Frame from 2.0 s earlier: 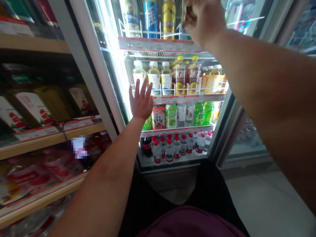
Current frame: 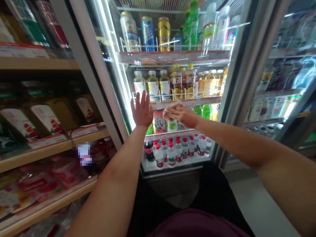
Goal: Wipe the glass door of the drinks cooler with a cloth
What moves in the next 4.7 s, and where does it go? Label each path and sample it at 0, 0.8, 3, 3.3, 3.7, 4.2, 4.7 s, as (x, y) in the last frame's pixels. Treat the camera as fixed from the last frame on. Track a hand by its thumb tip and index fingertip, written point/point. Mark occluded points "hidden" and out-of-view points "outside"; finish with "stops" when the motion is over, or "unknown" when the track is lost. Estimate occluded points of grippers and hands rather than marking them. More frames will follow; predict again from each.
crumpled brown cloth: (169, 113) (166, 84) hidden (206, 42) (203, 73) (199, 100) (195, 121)
right hand: (175, 116)/(164, 114) (172, 87)/(161, 84) unknown

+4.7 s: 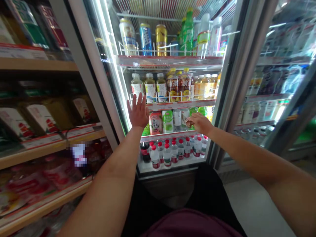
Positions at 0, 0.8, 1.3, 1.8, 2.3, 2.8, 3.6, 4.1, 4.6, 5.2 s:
crumpled brown cloth: (190, 122) (177, 137) (170, 100) (174, 62) hidden hidden (167, 54) (166, 77) (165, 109) (162, 134)
right hand: (192, 122)/(187, 124) (179, 139)/(176, 139) (175, 101)/(167, 100) (175, 63)/(168, 63) unknown

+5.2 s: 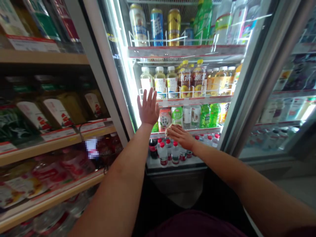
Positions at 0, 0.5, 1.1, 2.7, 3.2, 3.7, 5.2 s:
crumpled brown cloth: (172, 131) (173, 143) (191, 152) (218, 45) (211, 28) (202, 7) (157, 108)
left hand: (157, 104)/(157, 91) (157, 104)/(157, 91) (157, 105)/(157, 91) (157, 104)/(157, 92) (157, 105)/(157, 92) (156, 104)/(157, 91) (160, 118)/(154, 106)
right hand: (174, 138)/(166, 136) (176, 149)/(167, 147) (192, 157)/(189, 161) (216, 56)/(213, 41) unknown

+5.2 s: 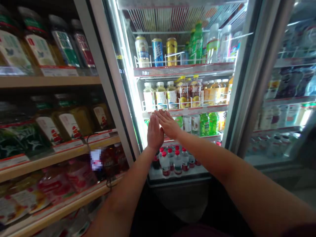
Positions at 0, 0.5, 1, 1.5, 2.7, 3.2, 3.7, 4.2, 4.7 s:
crumpled brown cloth: (159, 118) (168, 127) (178, 151) (188, 135) (161, 51) (159, 71) (157, 89) (156, 105) (165, 133)
left hand: (161, 128)/(156, 117) (171, 133)/(169, 123) (180, 158)/(185, 155) (188, 141)/(195, 138) (160, 58)/(164, 41) unknown
right hand: (162, 124)/(150, 114) (188, 91)/(179, 75) (215, 73)/(224, 60) (217, 85)/(225, 74) (218, 90)/(223, 77) stops

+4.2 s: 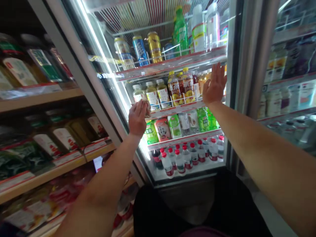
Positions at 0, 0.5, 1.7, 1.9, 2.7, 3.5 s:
crumpled brown cloth: (143, 109) (158, 136) (171, 165) (173, 165) (179, 137) (162, 82)
left hand: (145, 112)/(147, 103) (159, 137)/(164, 132) (172, 167)/(177, 163) (175, 168)/(180, 164) (180, 141)/(186, 138) (166, 90)/(169, 86)

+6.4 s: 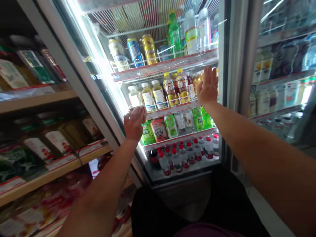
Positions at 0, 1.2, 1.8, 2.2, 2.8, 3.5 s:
crumpled brown cloth: hidden (154, 146) (165, 158) (173, 160) (167, 132) (156, 114)
right hand: (202, 83)/(204, 69) (202, 84)/(204, 69) (204, 87)/(204, 71) (204, 87)/(204, 71) (204, 87)/(203, 70) (161, 117)/(152, 106)

